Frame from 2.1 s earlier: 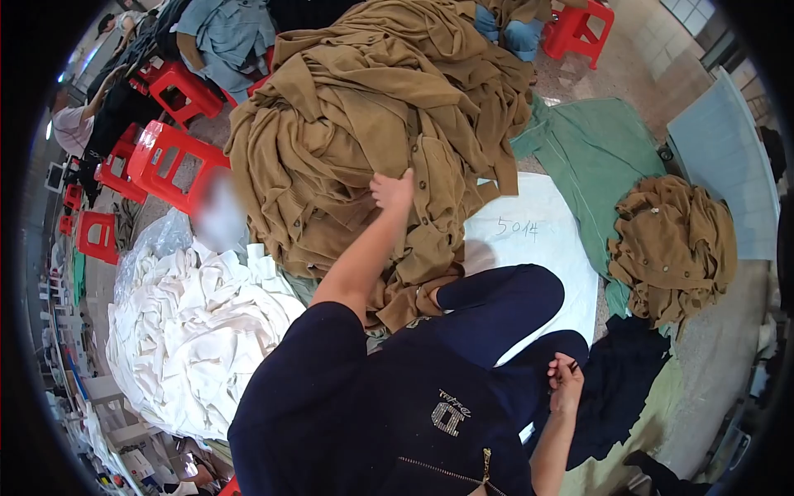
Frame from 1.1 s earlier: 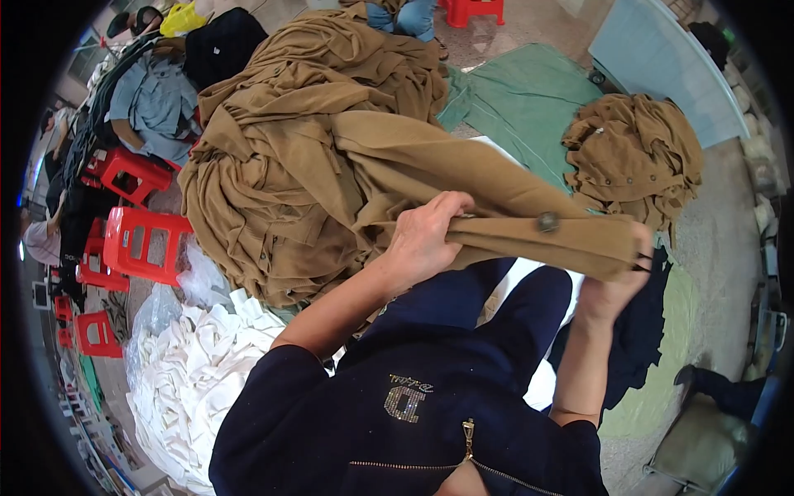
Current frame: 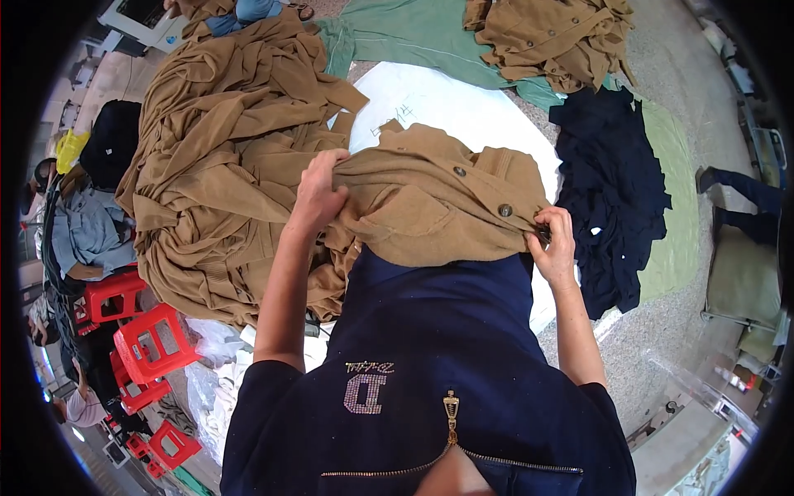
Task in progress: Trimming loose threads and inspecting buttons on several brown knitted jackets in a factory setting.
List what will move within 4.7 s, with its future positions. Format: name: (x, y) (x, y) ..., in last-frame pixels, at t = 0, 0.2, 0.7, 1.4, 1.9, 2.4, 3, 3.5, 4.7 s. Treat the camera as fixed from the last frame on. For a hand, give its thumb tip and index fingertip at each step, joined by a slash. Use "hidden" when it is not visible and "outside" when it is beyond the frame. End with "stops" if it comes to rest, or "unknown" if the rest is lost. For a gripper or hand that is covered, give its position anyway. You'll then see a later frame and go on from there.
brown knitted jacket with buttons: (440, 205) (446, 205) (461, 214) (480, 217) (482, 222) (483, 215) (492, 206) (464, 197) (482, 213)
small black thread snips: (542, 232) (544, 234) (555, 232) (561, 257) (564, 249) (568, 248) (559, 276) (543, 257) (559, 253)
left hand: (344, 182)/(344, 157) (376, 171)/(378, 146) (447, 183)/(453, 187) (486, 179)/(478, 192) (486, 194)/(489, 187) (473, 184)/(480, 179) (496, 200)/(492, 201) (522, 240)/(517, 237) (484, 184)/(492, 191)
right hand: (534, 234)/(542, 221) (534, 235)/(543, 222) (553, 238)/(557, 219) (556, 258)/(559, 248) (551, 242)/(555, 236) (549, 242)/(549, 239) (553, 278)/(559, 261) (546, 261)/(547, 242) (557, 261)/(567, 243)

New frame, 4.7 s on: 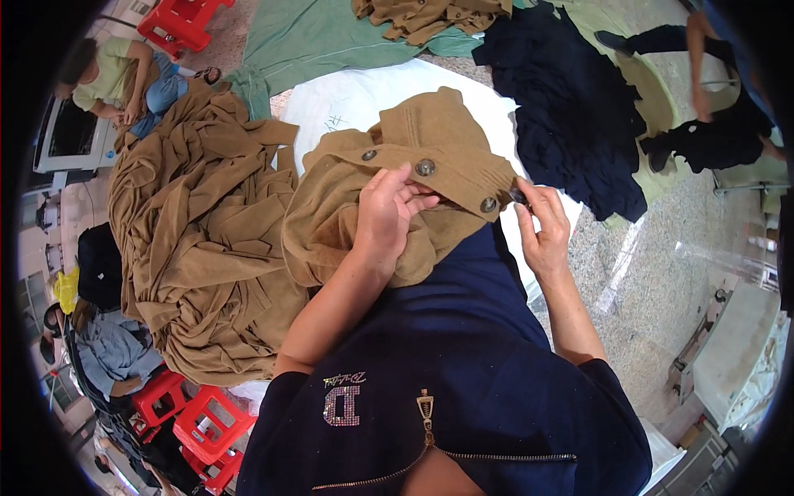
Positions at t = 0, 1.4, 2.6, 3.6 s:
brown knitted jacket with buttons: (416, 192) (379, 182) (388, 193) (445, 168)
small black thread snips: (517, 196) (463, 185) (469, 219) hidden
left hand: (403, 164)/(417, 166) (422, 178)/(424, 176) (363, 204)/(387, 181) (327, 193)/(326, 178)
right hand: (519, 205)/(520, 182) (459, 191)/(463, 175) (463, 205)/(455, 184) (640, 61)/(641, 43)

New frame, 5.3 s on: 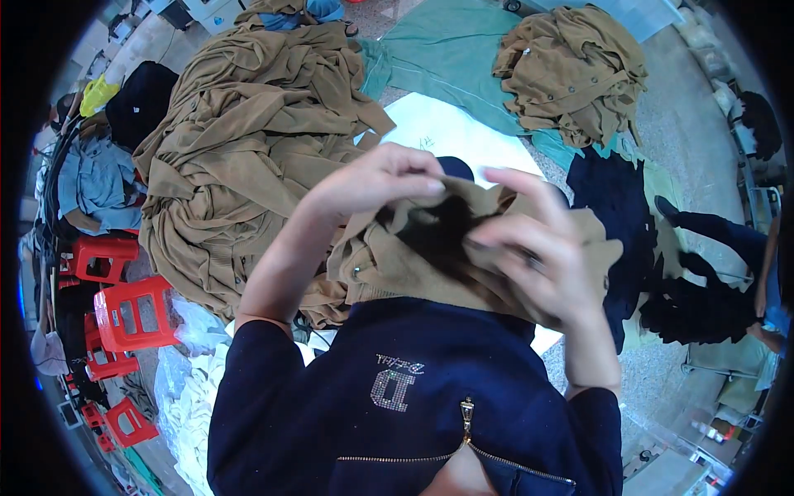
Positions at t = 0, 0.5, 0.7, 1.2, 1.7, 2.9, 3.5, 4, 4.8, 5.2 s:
brown knitted jacket with buttons: (453, 254) (452, 249) (447, 239) (452, 250) (462, 253) (460, 240) (457, 239) (469, 237) (460, 250) (461, 244)
small black thread snips: hidden hidden hidden (475, 226) (485, 209) (531, 221) (502, 255) (470, 250) (494, 226) (488, 219)
left hand: (436, 187)/(437, 189) (406, 190)/(408, 190) (404, 162)/(409, 164) (447, 165)/(452, 168) (452, 208)/(458, 183) (377, 190)/(375, 186) (410, 184)/(412, 183) (448, 230)/(450, 206) (451, 229)/(436, 221) (431, 203)/(429, 194)
right hand: (506, 253)/(497, 238) (511, 196)/(503, 185) (517, 180)/(510, 170) (472, 197)/(468, 185) (470, 201)/(470, 183) (529, 219)/(525, 208) (504, 225)/(496, 208) (466, 230)/(465, 213) (472, 224)/(479, 211) (493, 222)/(492, 205)

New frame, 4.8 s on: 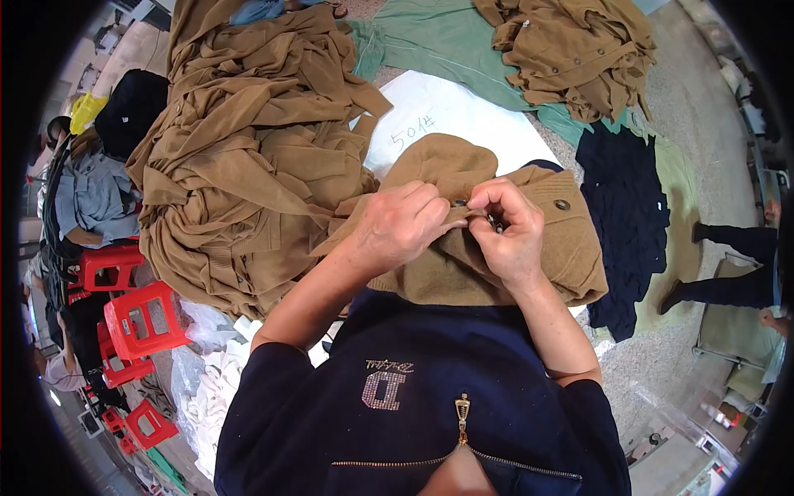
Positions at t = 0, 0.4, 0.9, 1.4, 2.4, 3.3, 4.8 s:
brown knitted jacket with buttons: (459, 248) (461, 240) (456, 232) (474, 209) (469, 206) (476, 205) (464, 214)
small black thread snips: (495, 221) (490, 211) (525, 226) (477, 248) (486, 232) (490, 243) (501, 246)
left hand: (448, 225)/(431, 218) (427, 196)/(424, 187) (378, 191)/(377, 193) (456, 229)/(453, 208) (457, 239)/(452, 214) (463, 225)/(454, 224) (462, 235)/(460, 206)
right hand: (471, 218)/(478, 206) (495, 214)/(494, 196) (525, 219)/(519, 202) (465, 233)/(468, 223) (468, 231)/(474, 216) (488, 215)/(492, 215) (472, 228)/(485, 207)

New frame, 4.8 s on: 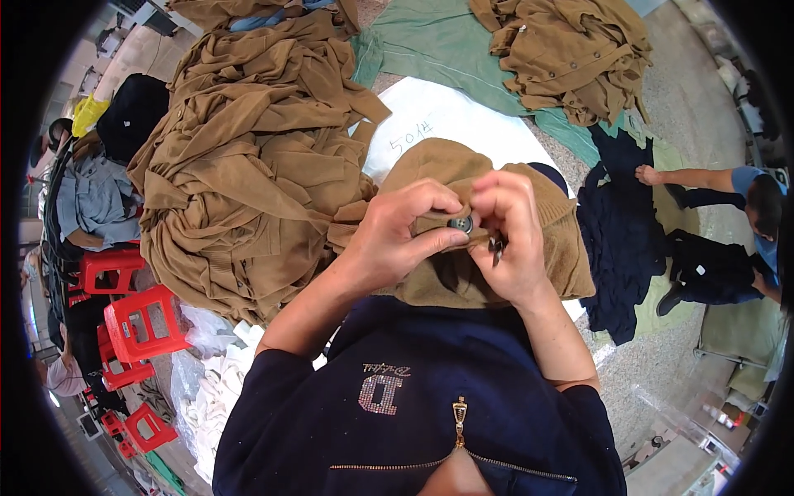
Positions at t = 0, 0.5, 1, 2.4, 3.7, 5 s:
brown knitted jacket with buttons: (459, 217) (480, 203) (454, 223) outside hidden hidden
brown knitted jacket with buttons: hidden hidden hidden (259, 187) (312, 238) (393, 89)
small black thread snips: (496, 248) (499, 234) hidden hidden (461, 188) (467, 175)
left hand: (458, 238)/(455, 209) (452, 236)/(450, 224) (358, 196)/(362, 196) (271, 196)/(265, 205) (211, 270)/(196, 267) (421, 129)/(457, 70)
right hand: (468, 231)/(480, 209) (471, 232)/(481, 224) (468, 226)/(459, 208) (666, 70)/(666, 72) (449, 216)/(440, 191) (427, 169)/(448, 144)

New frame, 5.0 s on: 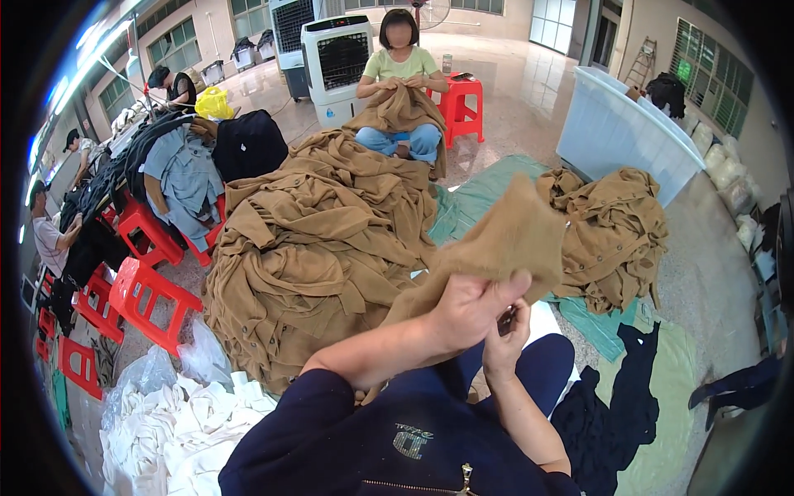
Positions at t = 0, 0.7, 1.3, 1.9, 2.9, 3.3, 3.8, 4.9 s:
brown knitted jacket with buttons: (490, 254) (550, 322) (494, 367) (488, 367) (479, 352) (496, 357) (502, 355) (516, 374)
small black thread snips: (506, 321) (533, 382) (548, 419) hidden hidden (554, 384) (557, 375) (572, 392)
left hand: (513, 272)/(530, 254) (559, 181)/(569, 207) (418, 353)/(416, 328) (386, 355)/(386, 340) (532, 373)/(535, 377) (541, 363)/(548, 361) (540, 370)/(547, 365) (560, 344)/(561, 345)
right hand: (483, 311)/(500, 299) (671, 384)/(672, 376) (536, 414)/(553, 404) (575, 391)/(580, 384) (543, 370)/(551, 363) (546, 383)/(558, 372) (553, 383)/(564, 371) (563, 386)/(566, 381)

